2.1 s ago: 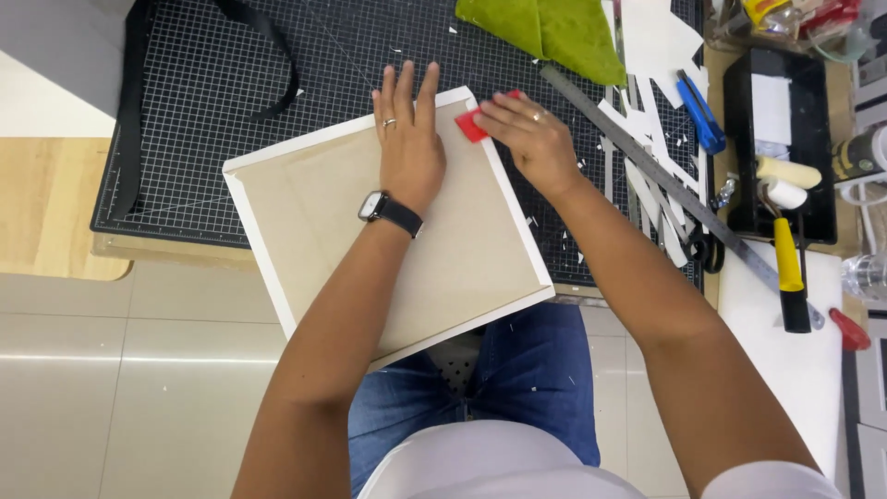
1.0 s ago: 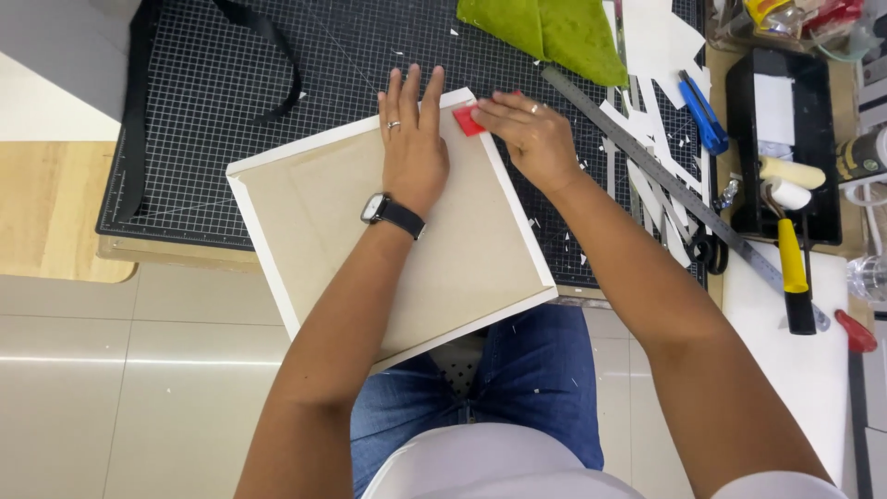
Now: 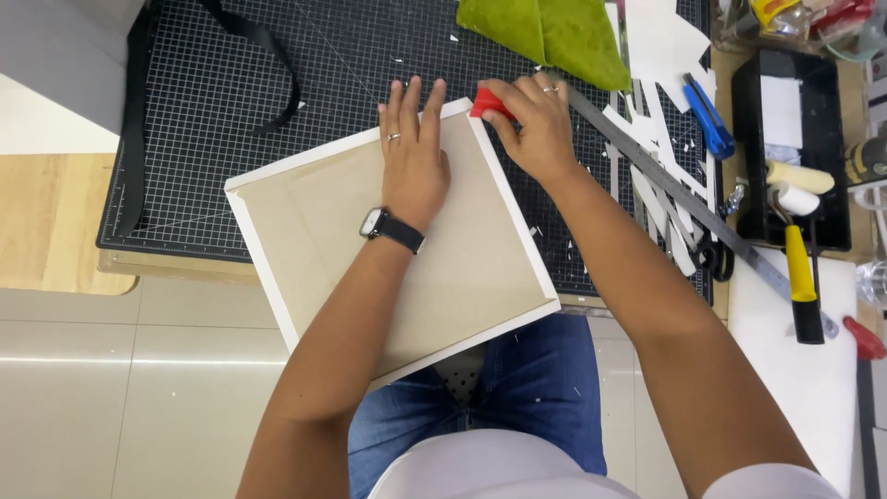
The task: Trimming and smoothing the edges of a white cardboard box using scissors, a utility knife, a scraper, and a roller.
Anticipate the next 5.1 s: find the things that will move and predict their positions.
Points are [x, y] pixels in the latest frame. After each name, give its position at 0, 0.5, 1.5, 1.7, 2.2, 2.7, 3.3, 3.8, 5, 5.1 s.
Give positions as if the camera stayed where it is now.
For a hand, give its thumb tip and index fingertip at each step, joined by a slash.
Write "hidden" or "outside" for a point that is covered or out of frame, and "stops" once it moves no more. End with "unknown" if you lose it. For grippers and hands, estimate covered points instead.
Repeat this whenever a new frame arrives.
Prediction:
red plastic scraper: [492, 103] [486, 102] [505, 156] [487, 102] [492, 96] [488, 99] [485, 105] [503, 150] [508, 152] [525, 185]
right hand: [486, 110]/[484, 86] [479, 111]/[479, 87] [497, 162]/[496, 147] [479, 111]/[481, 91] [483, 101]/[484, 90] [478, 104]/[481, 90] [475, 111]/[478, 93] [495, 161]/[492, 150] [499, 162]/[497, 144] [517, 193]/[514, 179]

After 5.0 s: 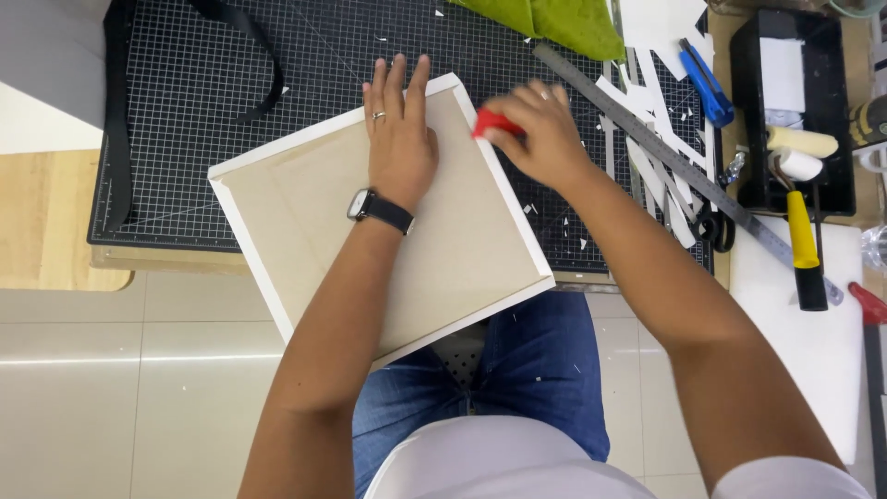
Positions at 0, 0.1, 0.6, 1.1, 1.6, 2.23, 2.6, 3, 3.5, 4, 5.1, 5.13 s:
white cardboard box: [383, 225] [382, 225] [383, 224] [380, 224] [379, 226] [377, 223] [377, 220] [385, 224] [416, 193] [427, 185] [433, 185] [435, 186]
red plastic scraper: [495, 123] [513, 157] [484, 96] [526, 196] [501, 147] [552, 258] [558, 269] [516, 344] [537, 209] [540, 198] [548, 328] [565, 307]
left hand: [406, 130]/[424, 58] [405, 129]/[422, 57] [406, 130]/[422, 58] [403, 130]/[424, 60] [404, 132]/[423, 61] [405, 131]/[425, 60] [405, 129]/[424, 56] [346, 140]/[316, 67] [336, 212]/[281, 146] [486, 189]/[493, 140] stops
right hand: [485, 134]/[484, 116] [505, 166]/[503, 152] [475, 104]/[474, 84] [521, 202]/[514, 193] [492, 155]/[489, 143] [555, 261]/[546, 255] [562, 270]/[554, 264] [513, 356]/[506, 334] [538, 200]/[544, 172] [549, 213]/[547, 194] [567, 356]/[561, 335] [573, 331]/[574, 306]

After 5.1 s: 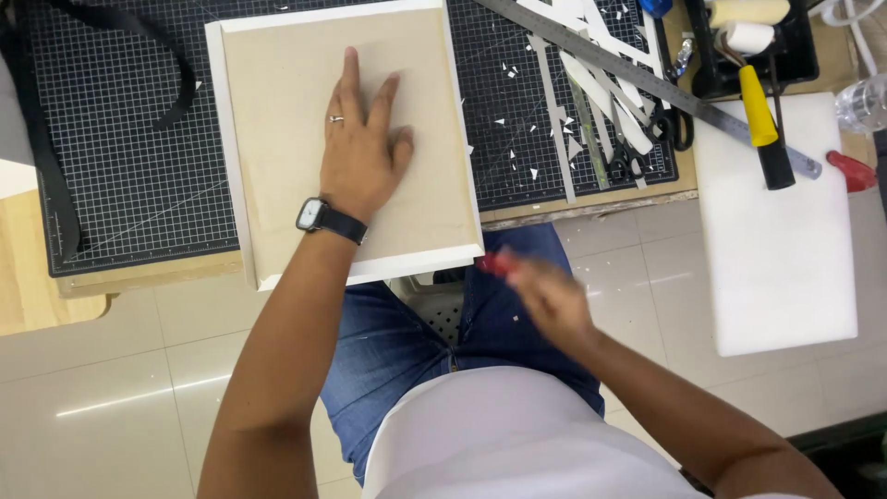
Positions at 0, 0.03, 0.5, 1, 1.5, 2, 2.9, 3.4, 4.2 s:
white cardboard box: [346, 143] [349, 143] [341, 149] [251, 191] [214, 207] [232, 250] [224, 266] [229, 261] [334, 172]
red plastic scraper: [498, 263] [513, 240] [478, 163] stops
small black-handled scissors: [618, 155] [618, 155] [618, 155] [618, 155] [627, 171] [509, 207] [433, 239] [441, 234] [592, 141]
left hand: [404, 132]/[396, 78] [406, 131]/[397, 78] [463, 117]/[446, 37] [360, 228]/[366, 140] [337, 234]/[324, 181] [322, 296]/[308, 214] [317, 315]/[307, 228] [325, 311]/[319, 231] [378, 124]/[363, 75]
right hand: [515, 286]/[504, 266] [519, 260]/[517, 235] [600, 124]/[605, 108] [612, 166]/[637, 167] [630, 182]/[644, 174] [514, 246]/[532, 222] [461, 264]/[469, 221] [461, 244]/[468, 231] [483, 179]/[477, 163]

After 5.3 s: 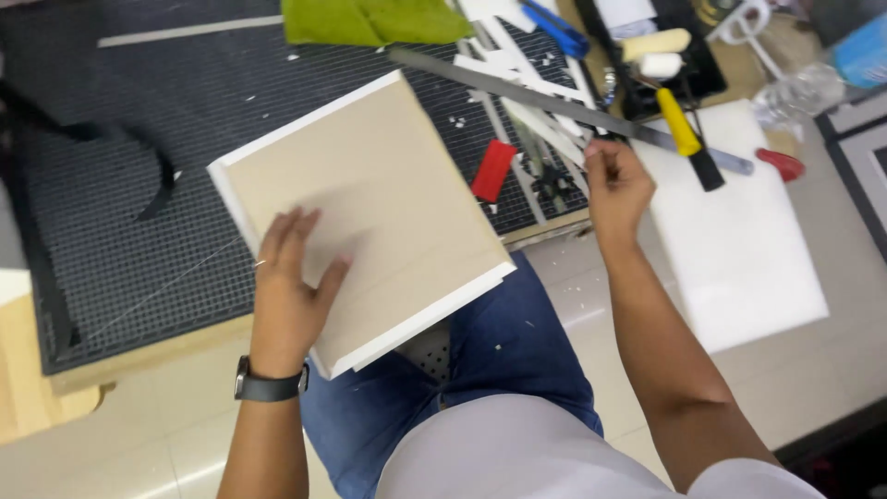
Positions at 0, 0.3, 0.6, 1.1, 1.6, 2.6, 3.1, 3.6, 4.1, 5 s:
white cardboard box: [363, 219] [362, 209] [362, 205] [365, 194] [364, 196] [368, 210] stops
small roller with yellow handle: [672, 109] [670, 98] [670, 93] [682, 14] [657, 13] [464, 97] [454, 92] [485, 137] [545, 212] [546, 220]
left hand: [344, 257]/[317, 208] [468, 218]/[442, 152] [497, 190]/[467, 124] [503, 187]/[475, 114] [489, 175]/[475, 117] outside/[395, 8] outside/[385, 7] outside/[395, 25] outside [456, 174]/[509, 96]
right hand: [593, 152]/[590, 146] [665, 103]/[684, 93] [680, 108]/[694, 89] [683, 22]/[683, 12] [661, 20]/[666, 7] [474, 113]/[468, 90] [461, 109]/[457, 84] [499, 156]/[488, 126] [564, 238]/[553, 202] [559, 245]/[551, 209]

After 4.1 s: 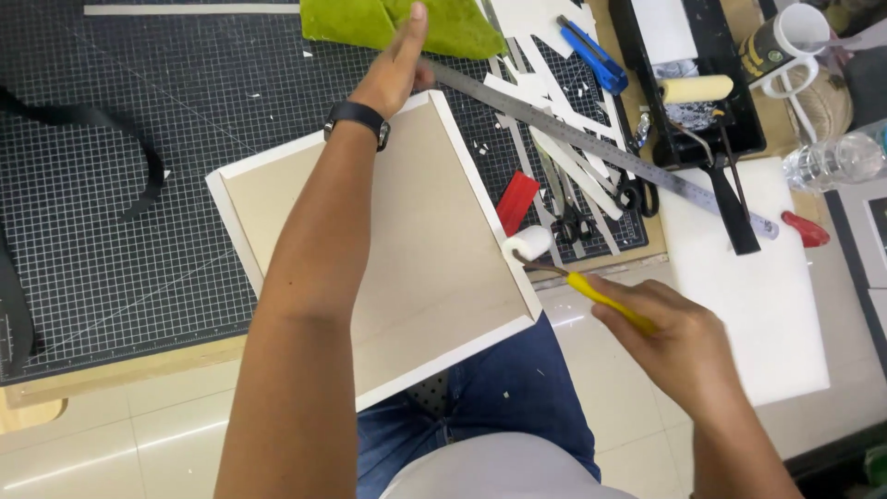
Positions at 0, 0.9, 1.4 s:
small roller with yellow handle: [582, 284] [582, 291] [587, 314]
left hand: [414, 21]/[426, 8] [486, 223]/[554, 147] [467, 260]/[555, 172]
right hand: [601, 316]/[593, 276] [593, 320]/[590, 282] [601, 343]/[596, 303]

